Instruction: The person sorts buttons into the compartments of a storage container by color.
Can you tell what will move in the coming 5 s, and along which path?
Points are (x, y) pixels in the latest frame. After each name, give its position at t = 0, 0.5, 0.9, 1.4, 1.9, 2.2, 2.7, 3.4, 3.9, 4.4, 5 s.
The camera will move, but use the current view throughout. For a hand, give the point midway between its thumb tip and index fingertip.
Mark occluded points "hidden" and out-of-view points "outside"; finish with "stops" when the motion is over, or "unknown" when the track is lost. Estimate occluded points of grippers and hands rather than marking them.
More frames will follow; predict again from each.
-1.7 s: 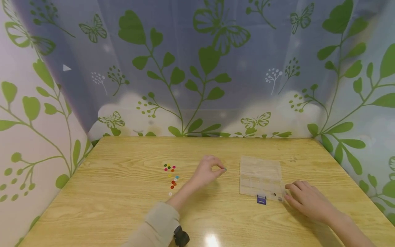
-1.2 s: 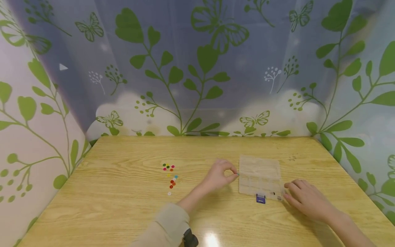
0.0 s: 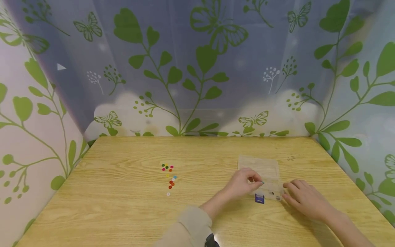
light blue button: (263, 183) (270, 186) (275, 188) hidden hidden hidden (276, 189) stops
left hand: (259, 180) (266, 181) (271, 184) (273, 185) (271, 181) (270, 178) (270, 176) (269, 174) (254, 167) (235, 161) (218, 162)

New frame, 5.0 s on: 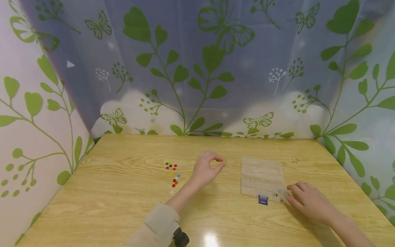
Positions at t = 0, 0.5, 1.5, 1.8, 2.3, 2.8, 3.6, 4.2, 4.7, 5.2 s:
left hand: (222, 161) (208, 160) (183, 164) (180, 165) (180, 168) (180, 171) (180, 174) (182, 174) stops

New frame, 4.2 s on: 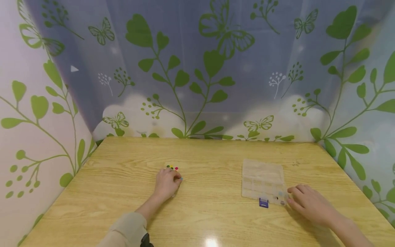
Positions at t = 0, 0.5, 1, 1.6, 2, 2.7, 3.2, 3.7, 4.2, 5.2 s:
light blue button: (181, 179) (184, 179) (184, 180) hidden hidden hidden hidden (219, 169) (238, 168) (262, 177)
left hand: (183, 177) (185, 177) (185, 178) (185, 179) (187, 177) (197, 174) (204, 171) (219, 168) (236, 168) (258, 175)

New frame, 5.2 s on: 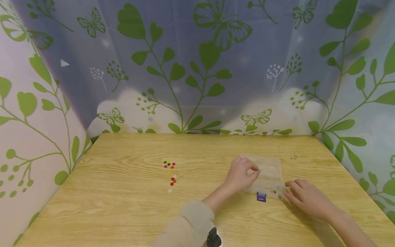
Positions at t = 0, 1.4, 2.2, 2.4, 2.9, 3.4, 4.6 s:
light blue button: (260, 171) (277, 179) (278, 182) (277, 183) (275, 186) stops
left hand: (256, 169) (272, 176) (274, 178) (274, 178) (270, 173) (260, 168) (210, 159)

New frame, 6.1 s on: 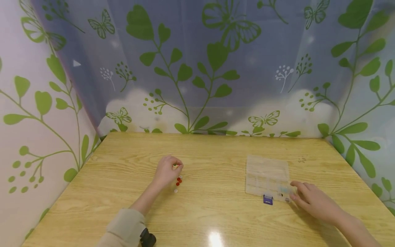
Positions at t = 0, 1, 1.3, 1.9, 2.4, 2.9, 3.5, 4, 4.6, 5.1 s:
white button: (181, 177) (181, 177) (181, 177) (182, 177) (182, 176) (182, 175) (182, 173) (187, 170) (197, 167) (211, 166)
left hand: (184, 164) (183, 171) (183, 173) (183, 174) (183, 173) (183, 174) (182, 171) (188, 168) (197, 166) (210, 164)

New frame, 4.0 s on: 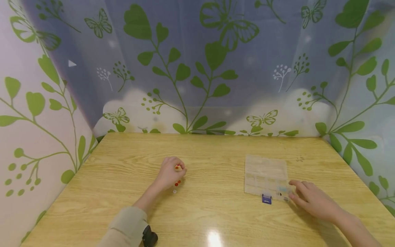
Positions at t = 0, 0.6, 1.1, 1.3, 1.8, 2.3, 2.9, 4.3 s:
white button: (186, 170) (196, 167) (210, 166) (216, 166) (230, 168) (240, 171) (250, 174) (273, 184)
left hand: (186, 168) (196, 166) (208, 164) (214, 164) (228, 166) (238, 169) (246, 171) (268, 180)

